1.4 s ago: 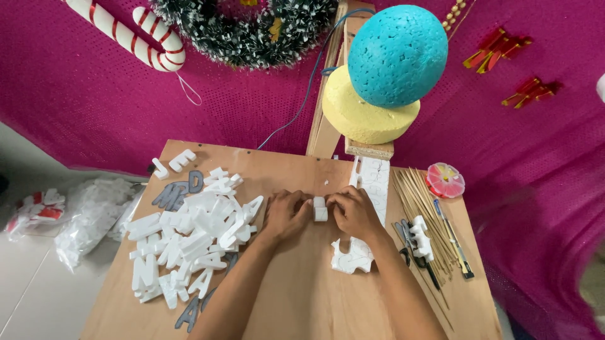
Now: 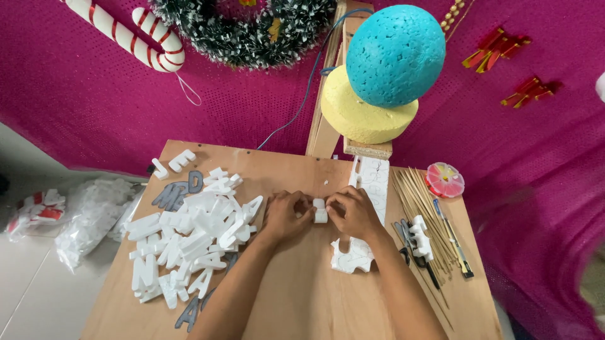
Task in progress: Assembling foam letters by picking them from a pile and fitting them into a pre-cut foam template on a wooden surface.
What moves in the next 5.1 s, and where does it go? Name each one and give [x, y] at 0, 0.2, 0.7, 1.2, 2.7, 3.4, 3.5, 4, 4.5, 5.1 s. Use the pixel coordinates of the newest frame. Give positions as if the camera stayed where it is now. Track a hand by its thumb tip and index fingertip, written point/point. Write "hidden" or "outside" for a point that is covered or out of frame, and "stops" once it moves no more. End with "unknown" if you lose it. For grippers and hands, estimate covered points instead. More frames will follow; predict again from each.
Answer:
small white foam letter piece: [320, 211] [319, 211] [319, 212] [320, 213] [320, 216] [320, 217] [320, 217] [320, 219] stops
left hand: [315, 210]/[307, 206] [314, 210]/[305, 206] [315, 209]/[306, 208] [315, 211]/[305, 209] [315, 218]/[304, 214] [314, 220]/[304, 215] [314, 221]/[303, 214] [314, 223]/[304, 216] [315, 226]/[305, 217] [310, 218]/[303, 216]

